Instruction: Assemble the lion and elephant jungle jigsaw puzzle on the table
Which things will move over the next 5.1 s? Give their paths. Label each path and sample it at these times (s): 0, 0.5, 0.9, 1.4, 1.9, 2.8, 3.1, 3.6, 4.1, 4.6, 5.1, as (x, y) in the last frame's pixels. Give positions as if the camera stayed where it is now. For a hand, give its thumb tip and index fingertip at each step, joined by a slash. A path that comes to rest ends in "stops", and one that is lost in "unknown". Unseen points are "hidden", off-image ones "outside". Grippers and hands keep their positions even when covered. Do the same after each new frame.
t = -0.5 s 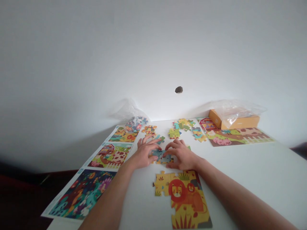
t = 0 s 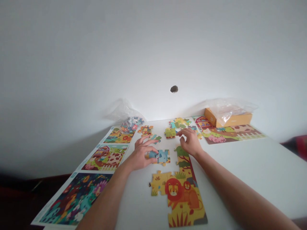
light blue elephant head puzzle piece: (164, 157) (163, 157) (164, 157) (164, 157) (169, 160) (170, 159) (171, 162) stops
blue and yellow elephant body puzzle piece: (153, 155) (153, 156) (153, 156) (154, 157) (158, 159) (158, 157) (160, 159) (155, 154) (150, 150) (146, 146) (146, 146)
left hand: (156, 160)/(157, 155) (154, 158)/(156, 154) (158, 163)/(160, 153) (158, 162)/(161, 155) (162, 162)/(166, 158) (164, 158)/(166, 157) (167, 163)/(169, 161) (168, 176)/(173, 161) (155, 151)/(161, 148) (169, 169)/(174, 165) (169, 172)/(175, 168)
right hand: (183, 139)/(176, 138) (182, 140)/(177, 139) (181, 141)/(176, 140) (179, 142)/(175, 142) (177, 145)/(172, 145) (176, 147)/(172, 143) (176, 146)/(172, 143) (177, 149)/(173, 140) (178, 151)/(173, 140) stops

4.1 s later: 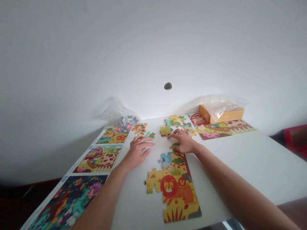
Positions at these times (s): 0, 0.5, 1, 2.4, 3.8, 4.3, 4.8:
blue and yellow elephant body puzzle piece: (144, 149) (140, 145) stops
left hand: (150, 150)/(156, 147) (165, 167)/(169, 163) (164, 170)/(170, 166) (164, 169)/(172, 168) (138, 145)/(143, 139) (149, 147)/(153, 140) (140, 145)/(140, 137)
right hand: (174, 149)/(168, 138) (173, 149)/(167, 138) (172, 149)/(168, 138) (172, 149)/(168, 138) (169, 147)/(167, 146) (167, 144)/(165, 136) (169, 140)/(168, 136)

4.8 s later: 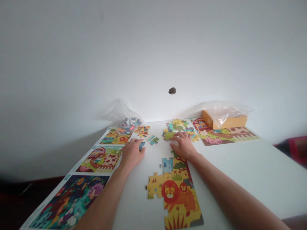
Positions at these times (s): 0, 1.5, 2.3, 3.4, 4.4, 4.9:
blue and yellow elephant body puzzle piece: (142, 146) (156, 154) (157, 161) stops
left hand: (143, 147)/(143, 140) (156, 151)/(156, 145) (156, 158)/(157, 154) (158, 161)/(160, 155) (161, 167)/(161, 157) (160, 167)/(160, 157)
right hand: (171, 144)/(170, 140) (166, 164)/(161, 142) (164, 175)/(162, 154) (165, 176)/(162, 157) (175, 164)/(161, 158) (174, 166)/(161, 162)

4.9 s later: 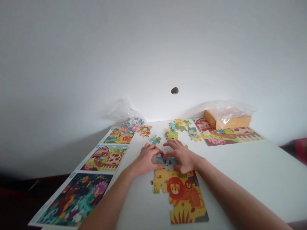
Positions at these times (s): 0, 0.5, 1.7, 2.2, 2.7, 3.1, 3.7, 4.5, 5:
teal and green treetop puzzle piece: (155, 140) (155, 140) (156, 142) (154, 146) (156, 147) (163, 149) (173, 134) (170, 146) (170, 149)
left hand: (163, 166)/(163, 157) (165, 169)/(164, 156) (151, 145)/(153, 142) (154, 148)/(154, 144) (154, 149)/(158, 141) (159, 151)/(165, 141) (166, 168)/(165, 151) (165, 169)/(164, 158) (165, 169)/(167, 155)
right hand: (177, 166)/(164, 162) (175, 144)/(173, 135) (177, 140)/(173, 137) (176, 143)/(170, 140) (174, 143)/(169, 141) (167, 146)/(164, 142) (178, 136)/(177, 130) (176, 145)/(172, 139) (176, 148)/(173, 142)

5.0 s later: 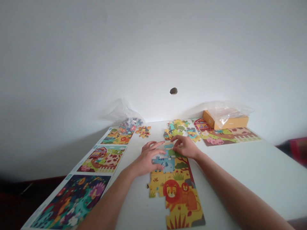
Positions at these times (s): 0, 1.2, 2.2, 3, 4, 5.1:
left hand: (164, 169)/(165, 155) (164, 168)/(167, 158) (164, 167)/(166, 158) (163, 167)/(166, 158) (160, 164)/(157, 164) (159, 153)/(161, 150)
right hand: (175, 149)/(171, 143) (174, 149)/(173, 146) (175, 154)/(171, 154) (172, 155)/(168, 154) (170, 163)/(166, 155) (174, 142)/(174, 138)

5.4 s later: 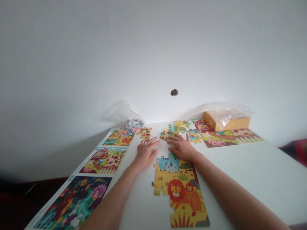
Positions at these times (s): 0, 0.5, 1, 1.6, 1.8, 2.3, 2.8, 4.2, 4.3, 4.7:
yellow, teal and dark patterned puzzle piece: (166, 135) (169, 137) (159, 139) (157, 137) (154, 136) stops
blue and cream elephant back puzzle piece: hidden hidden (173, 135) (169, 137) (167, 138) (171, 139) (171, 141) (161, 151) stops
left hand: (156, 149)/(160, 142) (158, 151)/(161, 143) (158, 150)/(160, 142) (158, 153)/(160, 144) (157, 152)/(157, 142) (163, 167)/(169, 159) (163, 166)/(173, 164) (160, 150)/(161, 143) stops
right hand: (170, 148)/(167, 143) (173, 143)/(171, 137) (177, 140)/(175, 137) (170, 151)/(167, 143) (170, 152)/(166, 143) (175, 141)/(174, 140) (175, 143)/(171, 139) (166, 151)/(164, 144) (170, 145)/(168, 141) (195, 123)/(190, 127)

